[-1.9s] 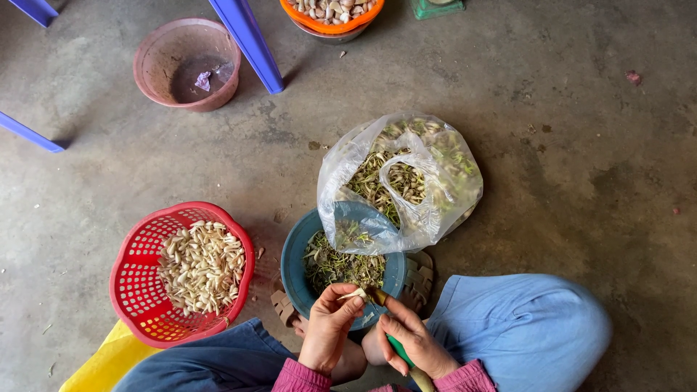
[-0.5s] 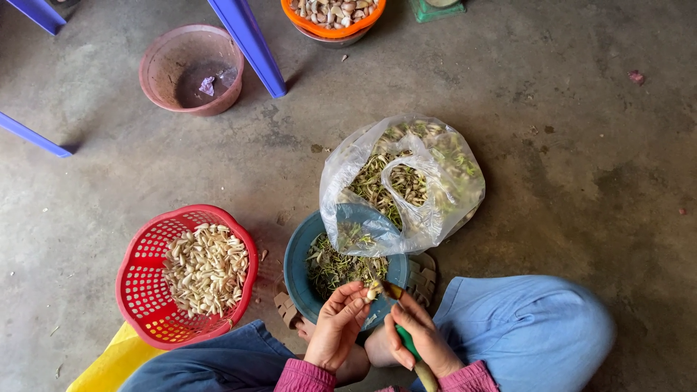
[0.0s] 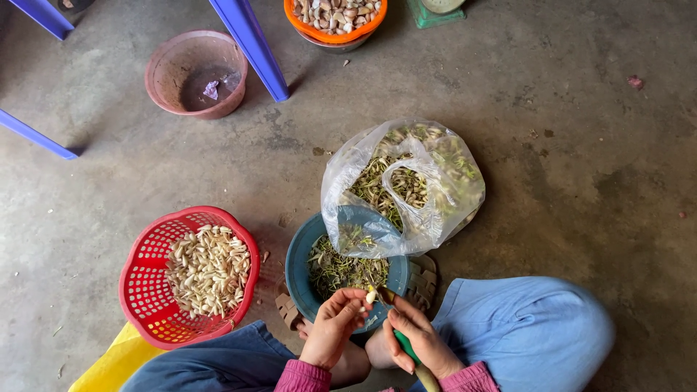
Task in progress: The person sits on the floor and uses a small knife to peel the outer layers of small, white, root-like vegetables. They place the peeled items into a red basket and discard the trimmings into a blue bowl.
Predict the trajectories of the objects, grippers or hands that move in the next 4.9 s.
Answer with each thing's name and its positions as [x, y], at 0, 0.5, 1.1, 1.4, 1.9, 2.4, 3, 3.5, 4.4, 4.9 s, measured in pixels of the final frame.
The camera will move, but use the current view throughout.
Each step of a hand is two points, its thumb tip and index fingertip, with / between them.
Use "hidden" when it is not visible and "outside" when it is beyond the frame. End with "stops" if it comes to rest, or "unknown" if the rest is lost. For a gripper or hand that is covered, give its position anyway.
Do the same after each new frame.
small knife with green handle: [404, 341] [400, 344] [397, 336] [399, 335] [400, 340] [401, 341] [401, 341] [389, 344] [385, 338] [402, 330]
small white bulb: [370, 296] [365, 302] hidden hidden hidden hidden hidden [299, 285] hidden hidden
left hand: [357, 303]/[364, 294] [365, 310]/[365, 308] [362, 317]/[365, 309] [188, 299]/[190, 300] [151, 309]/[154, 305] [118, 284]/[118, 289] [145, 290]/[136, 286] [300, 292]/[302, 282] [320, 315]/[324, 308] [290, 247]/[279, 230]
right hand: [393, 312]/[373, 295] [387, 317]/[371, 298] [387, 308]/[377, 293] [389, 311]/[376, 298] [390, 313]/[376, 297] [391, 314]/[377, 301] [390, 315]/[376, 302] [377, 319]/[365, 293] [375, 314]/[377, 290] [394, 308]/[384, 290]

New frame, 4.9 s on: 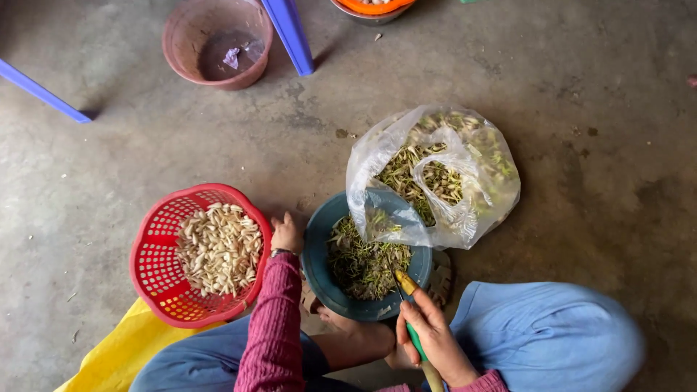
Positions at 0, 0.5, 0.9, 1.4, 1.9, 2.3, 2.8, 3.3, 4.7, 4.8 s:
small knife with green handle: [412, 331] [415, 328] [410, 330] [413, 328] [412, 329] [413, 328] [412, 328] [403, 341] [412, 347] [412, 347]
small white bulb: hidden hidden hidden [349, 242] [353, 253] [358, 263] [364, 278] [372, 293] stops
left hand: [297, 230]/[286, 212] [288, 254]/[287, 253] [340, 244]/[332, 235] [338, 238]/[343, 238] [341, 247]/[346, 250] [347, 265]/[351, 263] [356, 281]/[358, 275] [372, 305]/[371, 292] [371, 305]/[371, 299] [371, 304]/[371, 299]
right hand: [405, 308]/[395, 287] [408, 303]/[398, 286] [401, 306]/[394, 278] [405, 302]/[396, 280] [406, 303]/[397, 278] [407, 303]/[396, 282] [405, 304]/[397, 276] [390, 314]/[377, 294] [402, 319]/[380, 295] [403, 318]/[381, 294]

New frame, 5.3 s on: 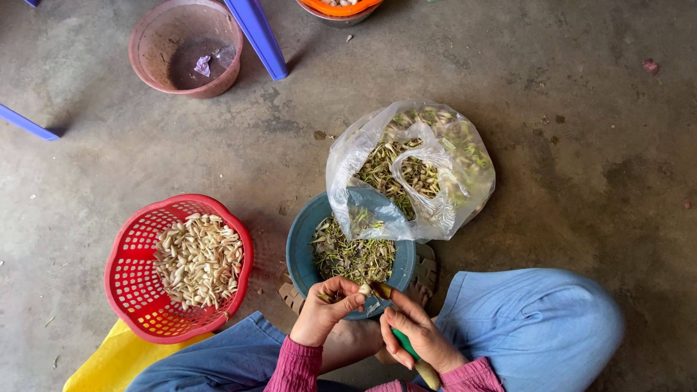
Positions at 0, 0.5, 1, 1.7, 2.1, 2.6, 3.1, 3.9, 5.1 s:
small knife with green handle: [401, 338] [393, 341] [398, 339] [395, 328] [383, 343] [390, 340] [392, 336] [392, 337] [387, 329]
small white bulb: hidden hidden hidden hidden [323, 283] [343, 283] [350, 288] [351, 292] hidden
left hand: [361, 299]/[359, 294] [362, 299]/[356, 295] [353, 295]/[353, 287] [298, 300]/[299, 286] [305, 281]/[317, 261] [342, 292]/[343, 279] [348, 297]/[347, 285] [351, 302]/[348, 290] [337, 312]/[341, 297]
right hand: [389, 310]/[370, 287] [382, 317]/[370, 285] [386, 310]/[370, 287] [384, 305]/[376, 279] [370, 318]/[357, 286] [376, 312]/[356, 290] [381, 307]/[358, 288] [380, 311]/[360, 288] [373, 303]/[369, 275]

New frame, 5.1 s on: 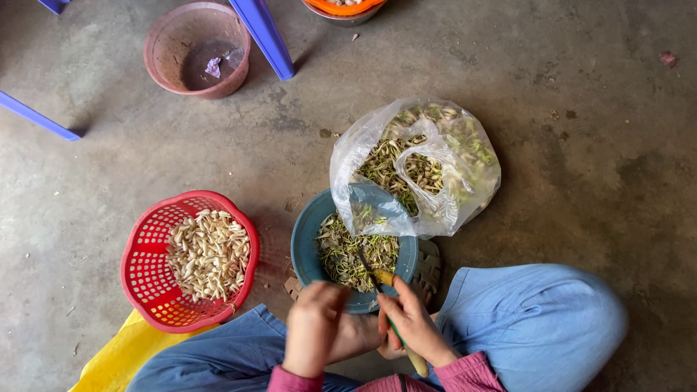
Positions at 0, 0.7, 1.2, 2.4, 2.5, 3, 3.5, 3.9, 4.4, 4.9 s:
small white bulb: hidden hidden [357, 278] [363, 279] [359, 277] [359, 288] [358, 292] [357, 290] [356, 289] [330, 287]
left hand: [345, 309]/[348, 294] [341, 276]/[343, 275] [358, 286]/[359, 274] [363, 287]/[361, 275] [356, 285]/[354, 277] [358, 296]/[355, 289] [356, 300]/[354, 294] [356, 299]/[353, 266] [355, 295]/[352, 288] [329, 292]/[329, 289]
right hand: [380, 300]/[376, 272] [392, 292]/[387, 267] [383, 300]/[368, 276] [388, 295]/[369, 277] [387, 298]/[373, 274] [387, 308]/[364, 287] [385, 311]/[362, 290] [387, 302]/[375, 274] [383, 309]/[365, 287] [385, 309]/[367, 285]

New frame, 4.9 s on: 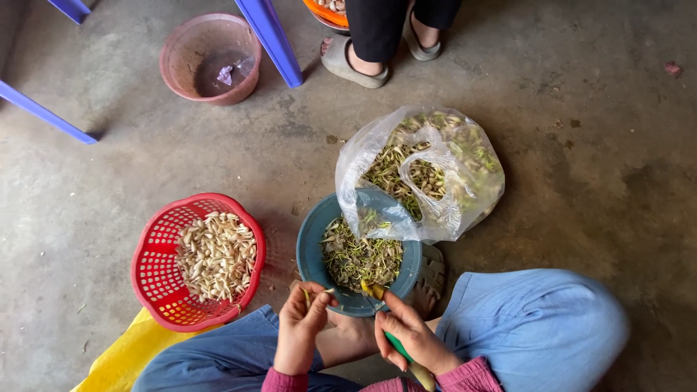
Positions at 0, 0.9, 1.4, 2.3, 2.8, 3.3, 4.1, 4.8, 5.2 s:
small knife with green handle: [395, 343] [397, 337] [388, 347] [396, 341] [393, 344] [393, 346] [382, 344] [409, 327] [410, 324]
small white bulb: hidden hidden [337, 287] [354, 297] [353, 296] [355, 298] hidden hidden hidden
left hand: [326, 297]/[326, 294] [237, 302]/[229, 293] [325, 292]/[328, 280] [345, 302]/[350, 298] [344, 301]/[349, 299] [346, 303]/[353, 300] [350, 311]/[348, 308] [358, 243]/[366, 233] [360, 245]/[361, 240]
right hand: [381, 314]/[364, 290] [384, 312]/[375, 283] [372, 318]/[355, 289] [384, 312]/[359, 296] [380, 317]/[358, 297] [379, 318]/[361, 296] [370, 329]/[359, 301] [406, 295]/[394, 275] [405, 293]/[394, 268]

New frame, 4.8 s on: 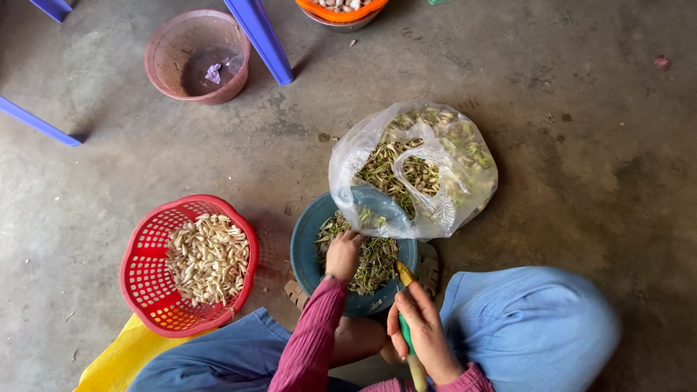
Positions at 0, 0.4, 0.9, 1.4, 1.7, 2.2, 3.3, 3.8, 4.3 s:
small knife with green handle: [405, 330] [407, 328] [390, 345] [391, 346] [395, 342] [388, 346] stops
left hand: [354, 244]/[362, 234] [357, 247]/[357, 241] [350, 304]/[349, 291] [356, 306]/[353, 293] [351, 306]/[359, 295] [349, 304]/[358, 293] [346, 299]/[349, 289] [352, 306]/[351, 294] [351, 307]/[351, 294]
right hand: [402, 298]/[390, 278] [401, 296]/[390, 271] [376, 316]/[357, 290] [379, 317]/[362, 290] [385, 309]/[371, 285] [376, 320]/[362, 292] stops

